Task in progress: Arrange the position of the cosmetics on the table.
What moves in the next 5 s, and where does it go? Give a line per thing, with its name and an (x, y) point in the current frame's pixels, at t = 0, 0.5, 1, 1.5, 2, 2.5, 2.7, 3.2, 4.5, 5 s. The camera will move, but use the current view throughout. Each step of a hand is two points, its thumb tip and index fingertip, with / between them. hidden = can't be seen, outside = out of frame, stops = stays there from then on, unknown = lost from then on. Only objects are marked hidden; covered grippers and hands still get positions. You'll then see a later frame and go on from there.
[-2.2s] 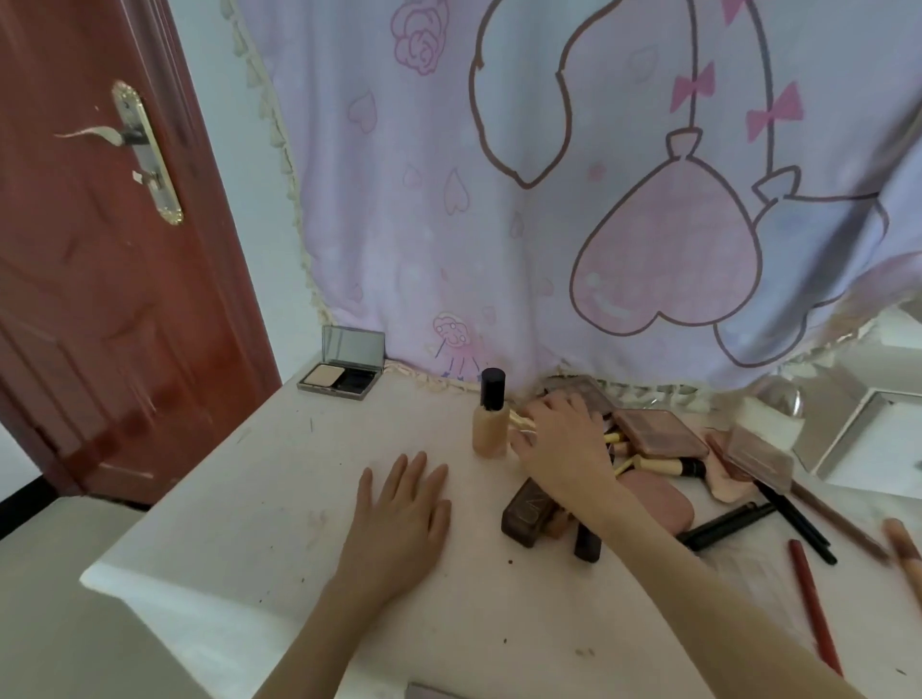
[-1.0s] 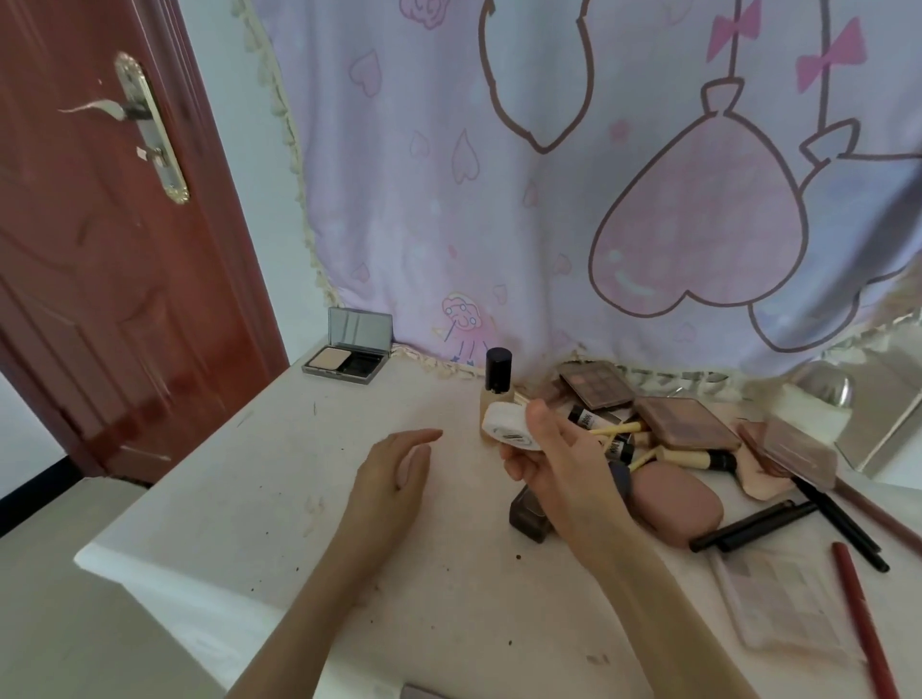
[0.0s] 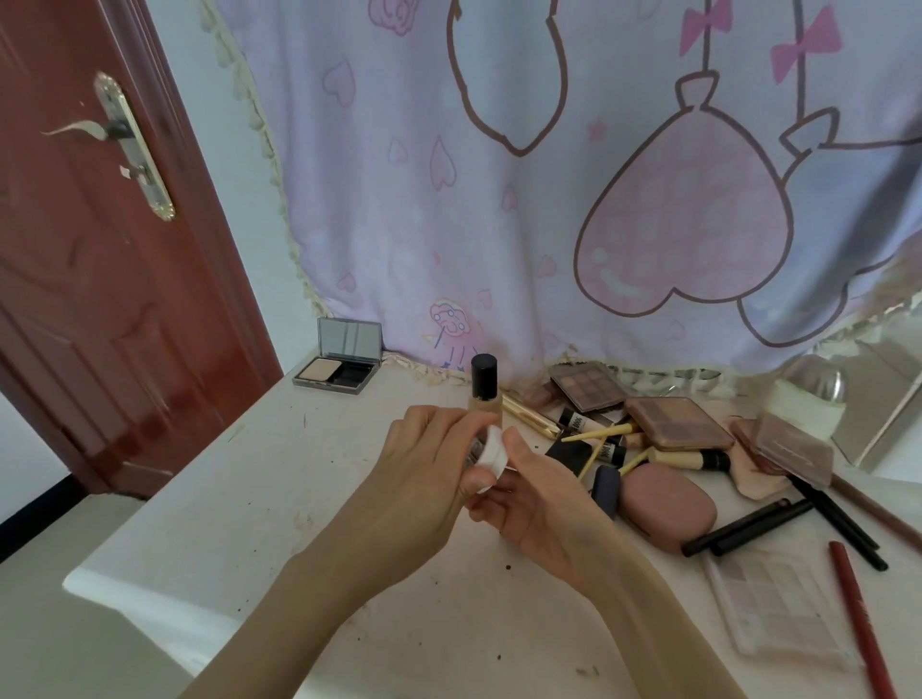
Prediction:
white round concealer pot: (493, 455) (465, 474) (451, 493) (414, 511) (341, 419) (325, 396) stops
round concealer lid with lettering: (477, 450) (449, 465) (432, 482) (306, 478) (273, 428) (292, 396) stops
dark nine-shade eyeshadow palette: (588, 386) (588, 386) (588, 386) (588, 386) (588, 386) (588, 386) (588, 386) (588, 386) (578, 354) (591, 392)
left hand: (477, 460)/(493, 424) (473, 511)/(493, 424) (446, 516)/(483, 448) (324, 488)/(304, 455) (284, 424)/(253, 393) (294, 397)/(270, 365) (295, 396)/(261, 362) (300, 467)/(295, 435) (439, 460)/(429, 421) (462, 434)/(456, 389)
right hand: (500, 428)/(453, 449) (479, 445)/(428, 458) (463, 458)/(416, 476) (398, 535)/(414, 463) (336, 429)/(349, 383) (335, 397)/(347, 364) (338, 395)/(350, 369) (344, 456)/(357, 422) (556, 360)/(593, 324) (649, 384)/(574, 368)

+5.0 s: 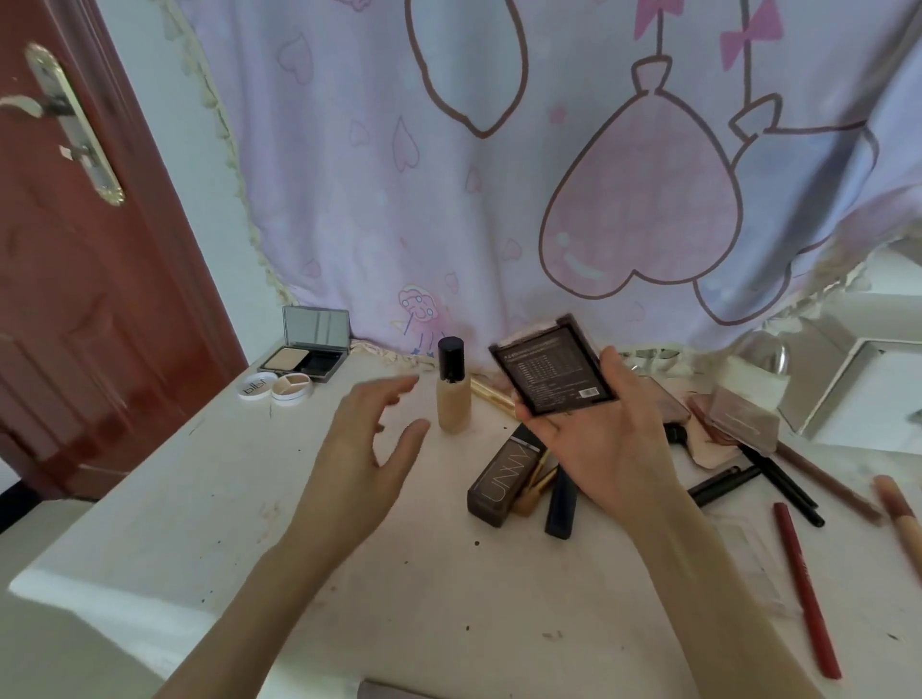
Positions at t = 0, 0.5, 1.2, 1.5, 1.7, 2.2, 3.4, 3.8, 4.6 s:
dark nine-shade eyeshadow palette: (552, 368) (538, 387) (562, 385) (547, 393) (541, 402) (370, 458) (365, 366) stops
left hand: (429, 415)/(422, 371) (511, 387)/(525, 366) (583, 428)/(568, 374) (555, 408)/(565, 373) (519, 377)/(551, 369) (357, 382)/(365, 392) (357, 311)/(365, 312) (343, 325)/(366, 315) (344, 343)/(350, 319)
right hand: (604, 357)/(537, 347) (612, 354)/(506, 375) (595, 372)/(547, 353) (582, 384)/(544, 354) (571, 391)/(539, 358) (376, 492)/(395, 420) (367, 376)/(402, 350) (371, 376)/(398, 350) (356, 407)/(386, 372)

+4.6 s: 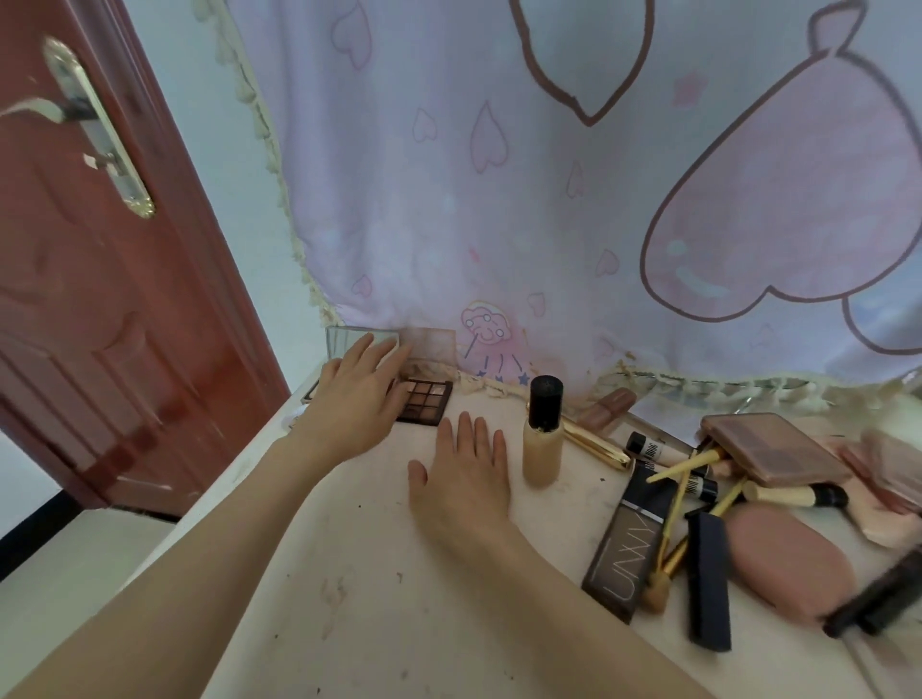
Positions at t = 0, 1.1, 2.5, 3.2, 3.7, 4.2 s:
pink four-shade contour palette: (774, 448) hidden (774, 426) (794, 464) (673, 501) (442, 519)
left hand: (406, 380)/(405, 344) (695, 460)/(694, 424) (810, 485)/(791, 412) (791, 452)/(794, 394) (641, 328)/(673, 356) (435, 371)/(443, 408)
right hand: (419, 452)/(449, 407) (735, 459)/(781, 427) (842, 386)/(735, 407) (835, 406)/(741, 425) (719, 432)/(609, 459) (462, 521)/(458, 491)

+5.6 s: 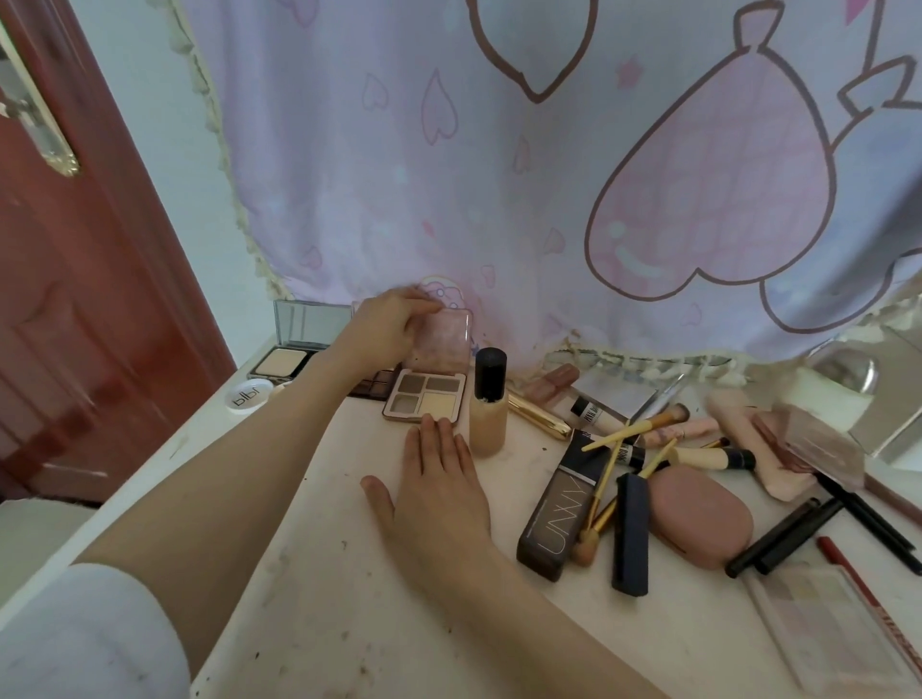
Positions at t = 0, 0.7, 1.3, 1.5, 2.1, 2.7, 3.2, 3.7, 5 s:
clear square highlighter compact: (617, 392) (617, 392) (617, 392) (617, 392) (612, 386) (716, 366) (656, 491) (624, 485) (512, 535)
left hand: (404, 318)/(438, 304) (413, 336)/(436, 299) (384, 492)/(401, 469) (446, 504)/(440, 477) (460, 499)/(458, 443) (448, 482)/(455, 457) (636, 489)/(636, 404) (602, 496)/(618, 453) (529, 615)/(534, 440)
right hand: (369, 465)/(418, 412) (375, 458)/(409, 410) (450, 540)/(431, 489) (576, 478)/(554, 453) (580, 398)/(616, 406) (729, 335)/(692, 346) (680, 419)/(599, 423) (644, 431)/(582, 466) (501, 482)/(462, 503)

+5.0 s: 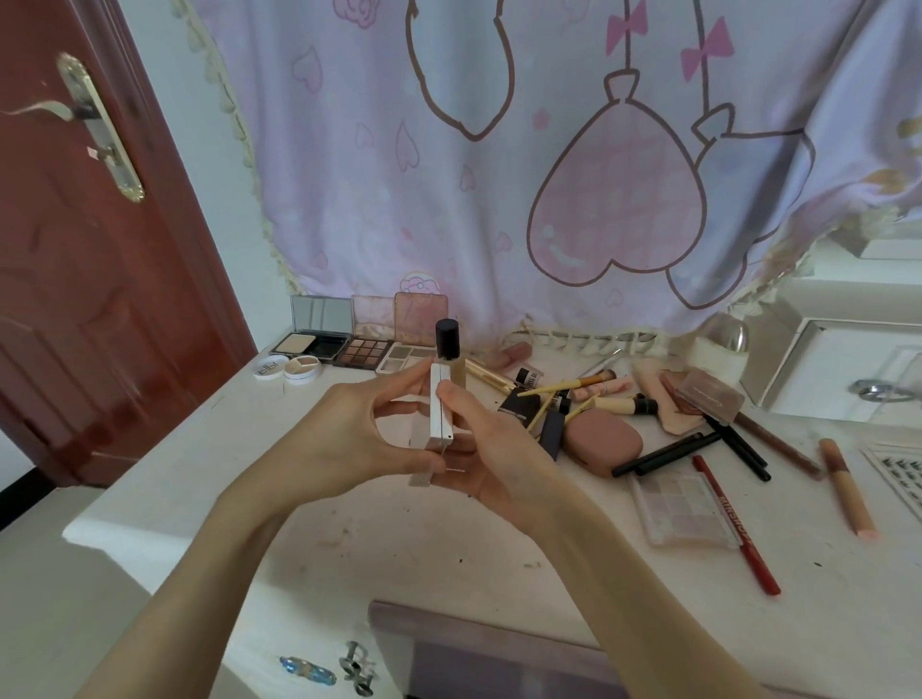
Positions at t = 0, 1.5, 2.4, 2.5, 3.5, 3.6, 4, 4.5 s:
clear square highlighter compact: (435, 418) (344, 443) (328, 433) (331, 433) (334, 459) (334, 459) (334, 452) (328, 397)
left hand: (443, 465)/(446, 354) (346, 429)/(371, 445) (327, 405)/(334, 425) (330, 404)/(318, 434) (337, 406)/(356, 392) (336, 405)/(355, 392) (346, 388)/(365, 383) (315, 358)/(341, 344)
right hand: (430, 387)/(411, 410) (305, 484)/(345, 394) (306, 462)/(359, 407) (316, 455)/(364, 408) (332, 487)/(337, 478) (332, 492)/(338, 480) (335, 513)/(325, 476) (331, 438)/(314, 409)

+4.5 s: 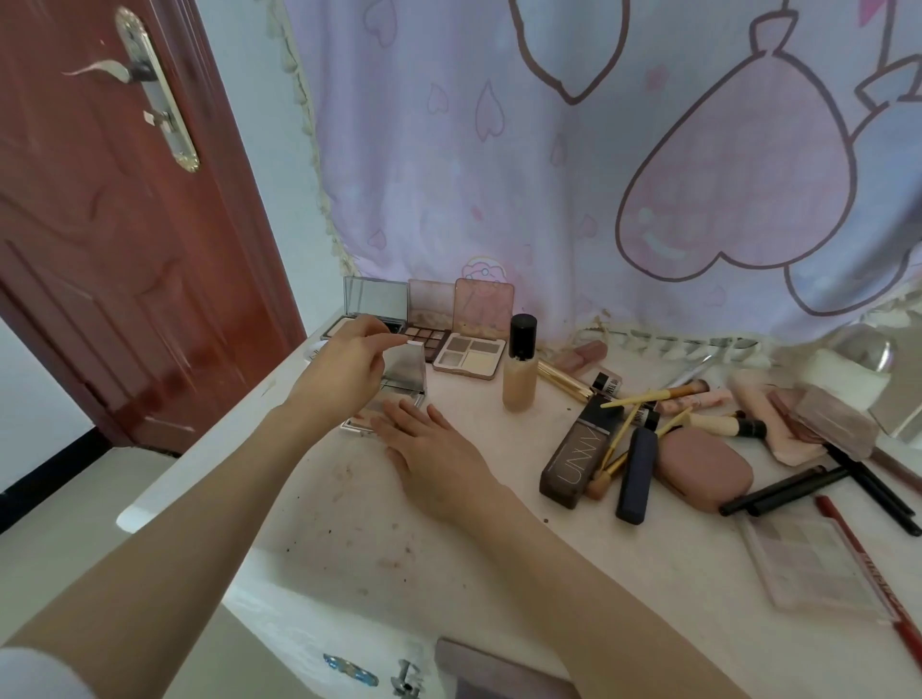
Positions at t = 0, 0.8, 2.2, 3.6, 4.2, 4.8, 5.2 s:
clear square highlighter compact: (389, 395) (396, 355) (401, 374) stops
rounded pink cushion compact: (705, 467) (705, 467) (707, 439) (606, 488) (606, 474) (542, 459) (421, 427)
left hand: (374, 349)/(401, 334) (383, 348)/(390, 315) (507, 445)/(516, 413) (647, 558)/(615, 422) (615, 508)/(593, 453) (520, 477)/(564, 434) (397, 407)/(429, 393)
right hand: (390, 438)/(371, 405) (380, 416)/(386, 373) (674, 448)/(724, 395) (630, 474)/(568, 457) (627, 474)/(600, 435) (533, 475)/(541, 463) (403, 449)/(422, 414)

